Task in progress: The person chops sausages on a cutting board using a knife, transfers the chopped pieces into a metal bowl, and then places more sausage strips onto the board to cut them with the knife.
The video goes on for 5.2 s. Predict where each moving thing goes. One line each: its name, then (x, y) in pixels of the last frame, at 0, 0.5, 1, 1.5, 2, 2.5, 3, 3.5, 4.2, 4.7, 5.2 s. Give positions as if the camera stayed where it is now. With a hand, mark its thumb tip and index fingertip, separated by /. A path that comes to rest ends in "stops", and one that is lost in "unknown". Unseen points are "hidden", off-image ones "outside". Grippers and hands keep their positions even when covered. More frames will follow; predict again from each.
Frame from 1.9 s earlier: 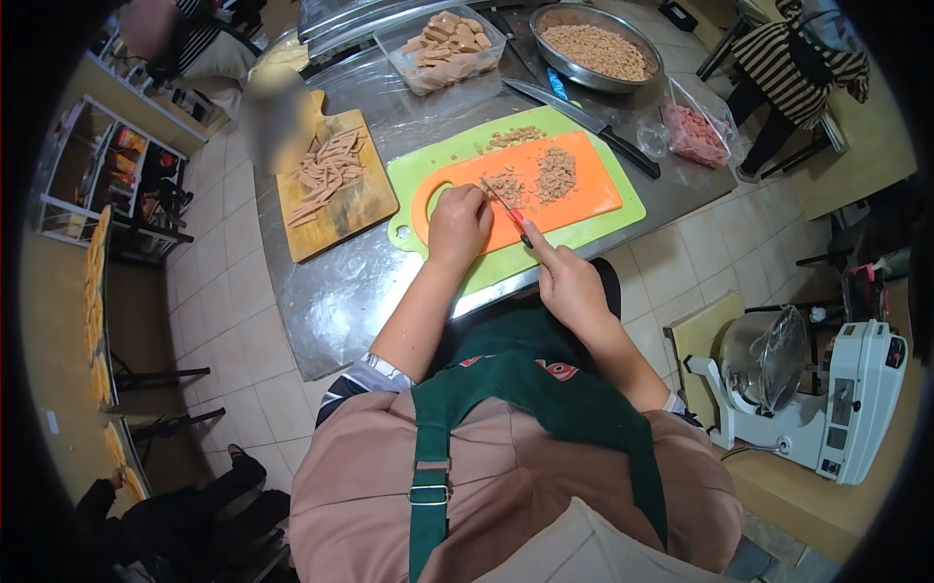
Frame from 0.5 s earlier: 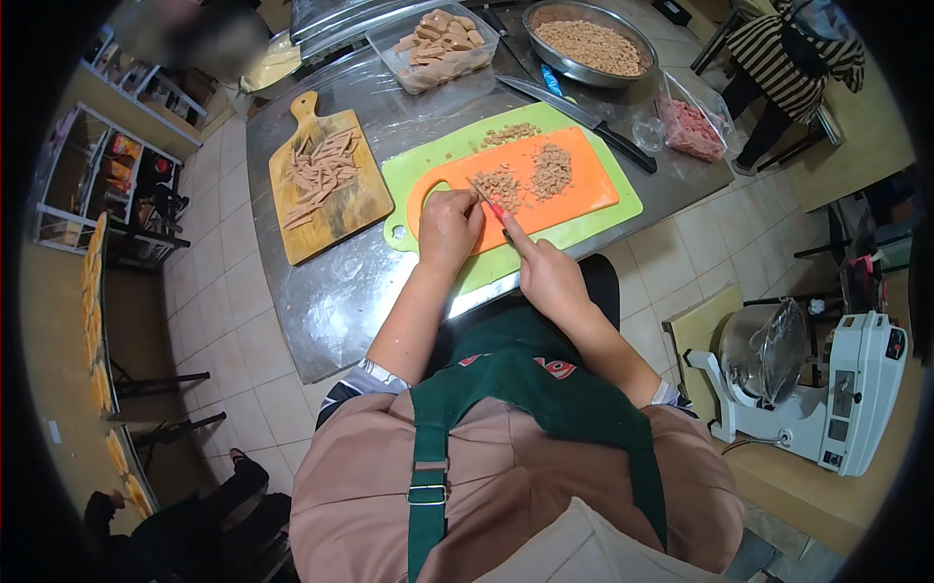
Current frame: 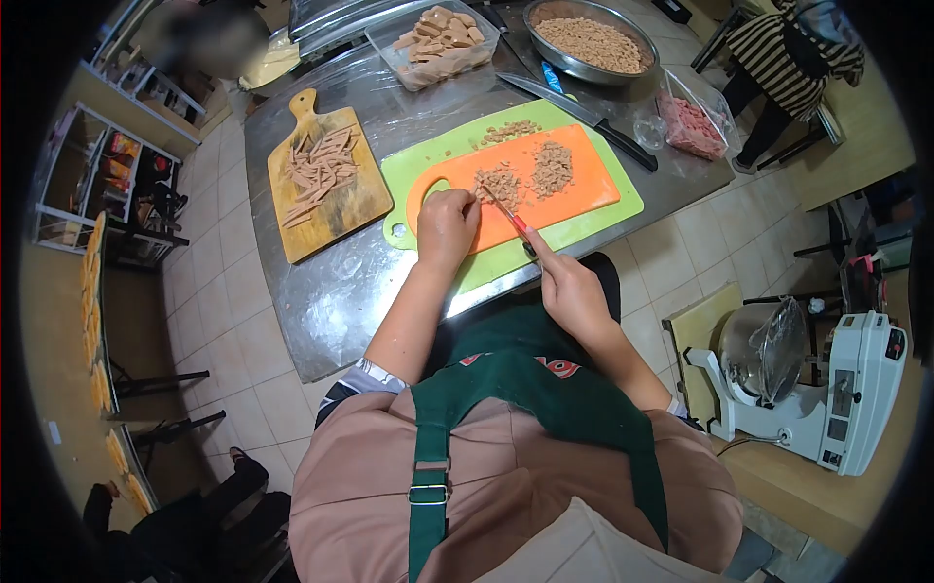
small red-handled knife: (520, 224) (501, 218) (502, 219) (519, 236) (505, 226) (502, 222) (509, 235) (496, 219) (521, 220) (512, 232) (506, 221)
right hand: (545, 272)/(531, 228) (532, 268)/(511, 222) (534, 269)/(514, 223) (547, 283)/(529, 237) (536, 274)/(516, 230) (534, 271)/(515, 225) (539, 283)/(518, 238) (529, 268)/(507, 222) (546, 263)/(531, 222) (541, 279)/(523, 235) (534, 271)/(513, 223)

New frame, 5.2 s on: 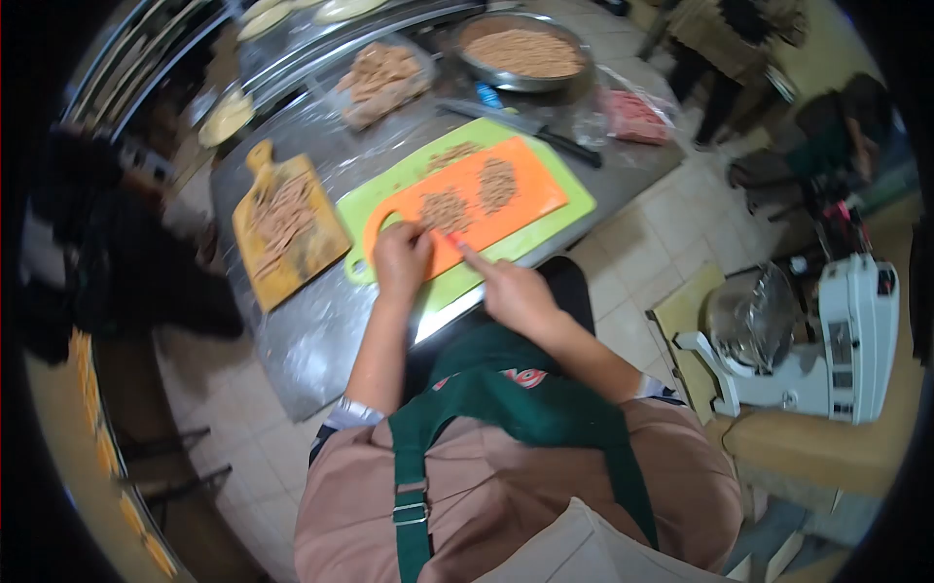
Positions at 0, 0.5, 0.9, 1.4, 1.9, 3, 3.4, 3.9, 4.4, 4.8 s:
small red-handled knife: (455, 242) (465, 245) (470, 254) (456, 242) (462, 246) (469, 255) (453, 246) (468, 252) (468, 260) (453, 249)
right hand: (490, 286)/(462, 243) (502, 292)/(475, 252) (504, 301)/(478, 259) (492, 289)/(464, 248) (498, 290)/(472, 248) (504, 297)/(479, 255) (488, 288)/(463, 250) (502, 292)/(478, 251) (504, 300)/(478, 261) (490, 289)/(463, 250)

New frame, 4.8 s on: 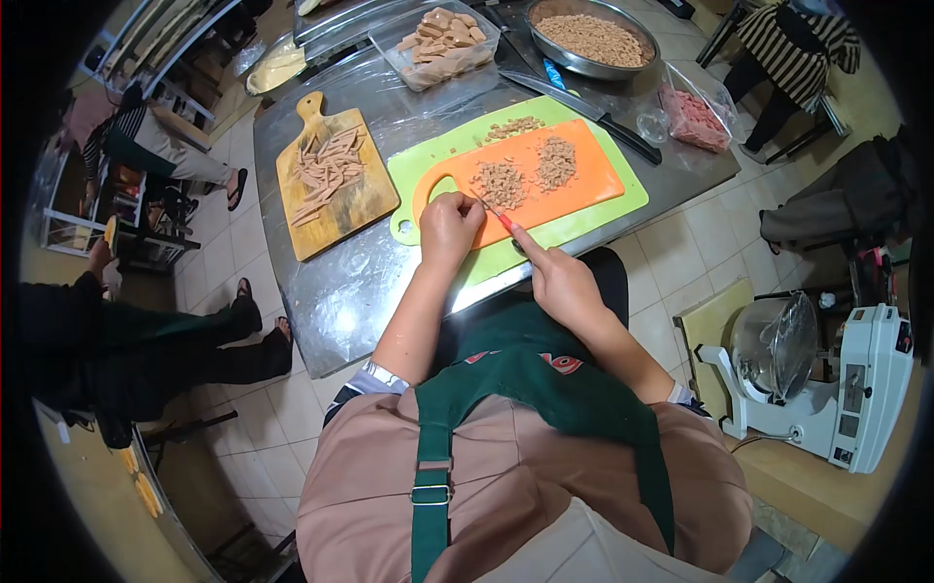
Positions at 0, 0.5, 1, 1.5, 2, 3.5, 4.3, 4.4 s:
small red-handled knife: (506, 222) (516, 227) (511, 231) (541, 222) (514, 215) (562, 213) (617, 145) (617, 145)
left hand: (478, 205)/(470, 207) (477, 206)/(469, 211) (476, 207)/(469, 211) (478, 193)/(479, 177) (471, 203)/(462, 200) (523, 224)/(509, 171) (473, 175)/(468, 161) (471, 175)/(468, 161)
right hand: (539, 268)/(518, 225) (546, 272)/(529, 229) (543, 274)/(523, 231) (562, 260)/(551, 221) (539, 255)/(523, 214) (593, 252)/(573, 222) (633, 132)/(628, 111) (630, 136)/(622, 118)

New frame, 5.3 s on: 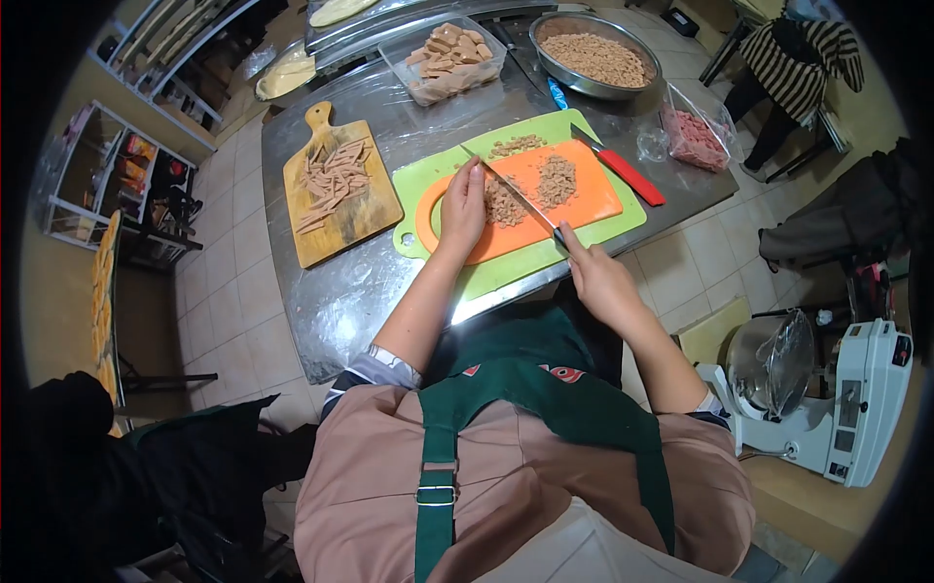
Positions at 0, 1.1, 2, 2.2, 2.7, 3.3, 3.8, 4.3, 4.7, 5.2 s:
large black-handled knife: (540, 217) (513, 223) (506, 226) (507, 220) (503, 225) (512, 220) (518, 214) (531, 208) (542, 207) (528, 201)
left hand: (475, 168)/(478, 160) (451, 168)/(459, 158) unknown
right hand: (573, 265)/(565, 224) (548, 274)/(530, 227) (537, 273)/(523, 228) (532, 262)/(520, 216) (532, 266)/(520, 221) (544, 271)/(530, 227) (545, 259)/(533, 216) (556, 253)/(545, 208) (565, 244)/(557, 200) (552, 244)/(540, 200)

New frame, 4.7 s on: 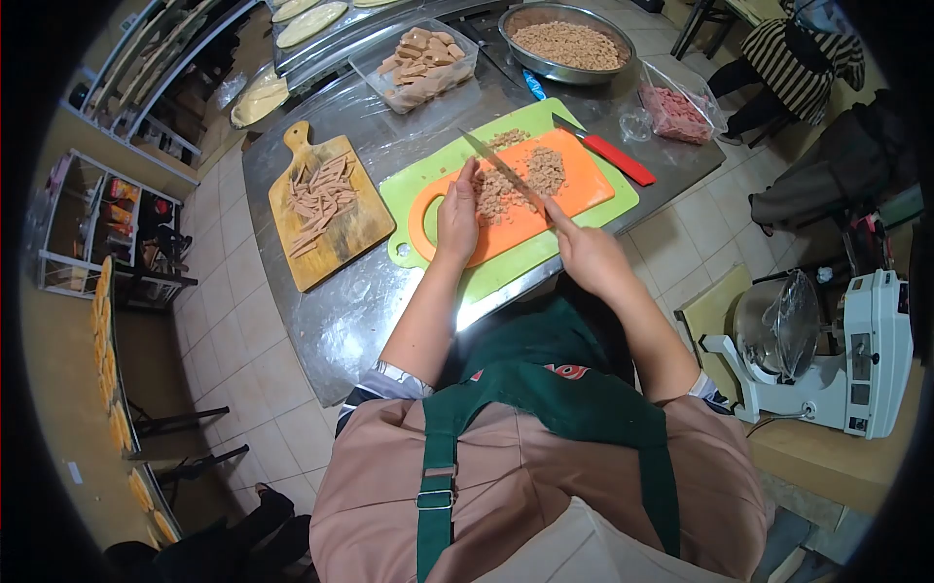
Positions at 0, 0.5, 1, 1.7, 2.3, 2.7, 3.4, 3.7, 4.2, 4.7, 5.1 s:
large black-handled knife: (536, 201) (520, 197) (522, 204) (536, 190) (522, 195) (532, 186) (580, 201) (651, 164) (633, 138) stops
right hand: (561, 235)/(548, 191) (549, 237)/(531, 194) (551, 247)/(535, 204) (562, 226)/(550, 184) (552, 238)/(534, 196) (561, 217)/(550, 188) (618, 246)/(608, 207) (671, 201)/(663, 170) (658, 168)/(647, 145) (610, 170)/(605, 146) (611, 170)/(604, 148)

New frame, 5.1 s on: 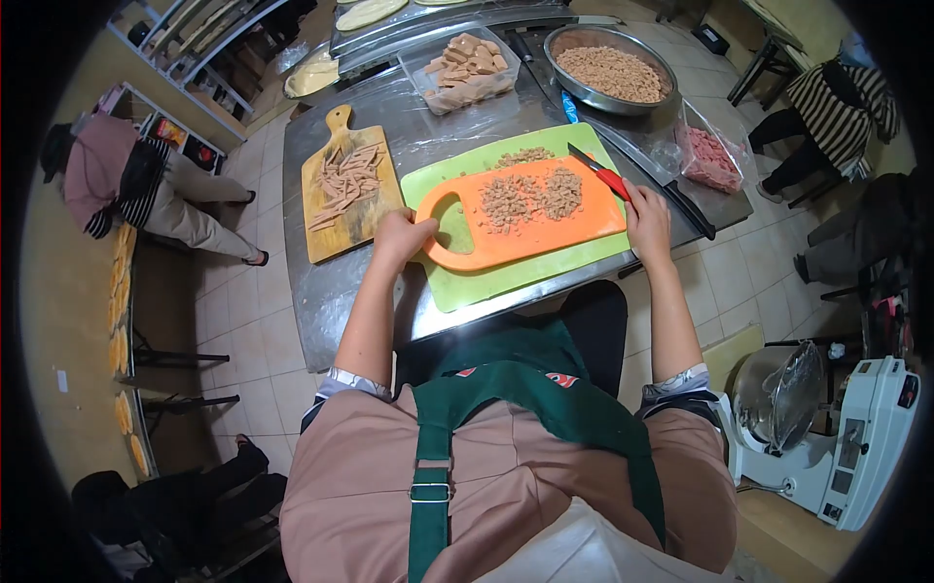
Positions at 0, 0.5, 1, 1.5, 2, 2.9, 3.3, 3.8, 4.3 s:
orange cutting board: (524, 213) (529, 209) (476, 175) (490, 105) (566, 58) (524, 43) (547, 52) (542, 58) (482, 43)
chopped sausage pieces: (533, 198) (540, 195) (479, 157) (492, 85) (583, 51) (607, 69) hidden hidden hidden
left hand: (432, 229)/(418, 229) (430, 231)/(436, 218) (363, 225)/(368, 211) (388, 154)/(392, 132) (511, 69)/(504, 52) (461, 51)/(465, 30) (494, 57)/(492, 38) (497, 59)/(495, 38) (402, 63)/(411, 36)
right hand: (629, 203)/(626, 180) (637, 200)/(637, 177) (627, 162)/(631, 135) (628, 112)/(620, 106) (526, 68)/(511, 52) (616, 49)/(612, 40) (530, 52)/(514, 36) (558, 47)/(550, 33) (610, 78)/(599, 62)

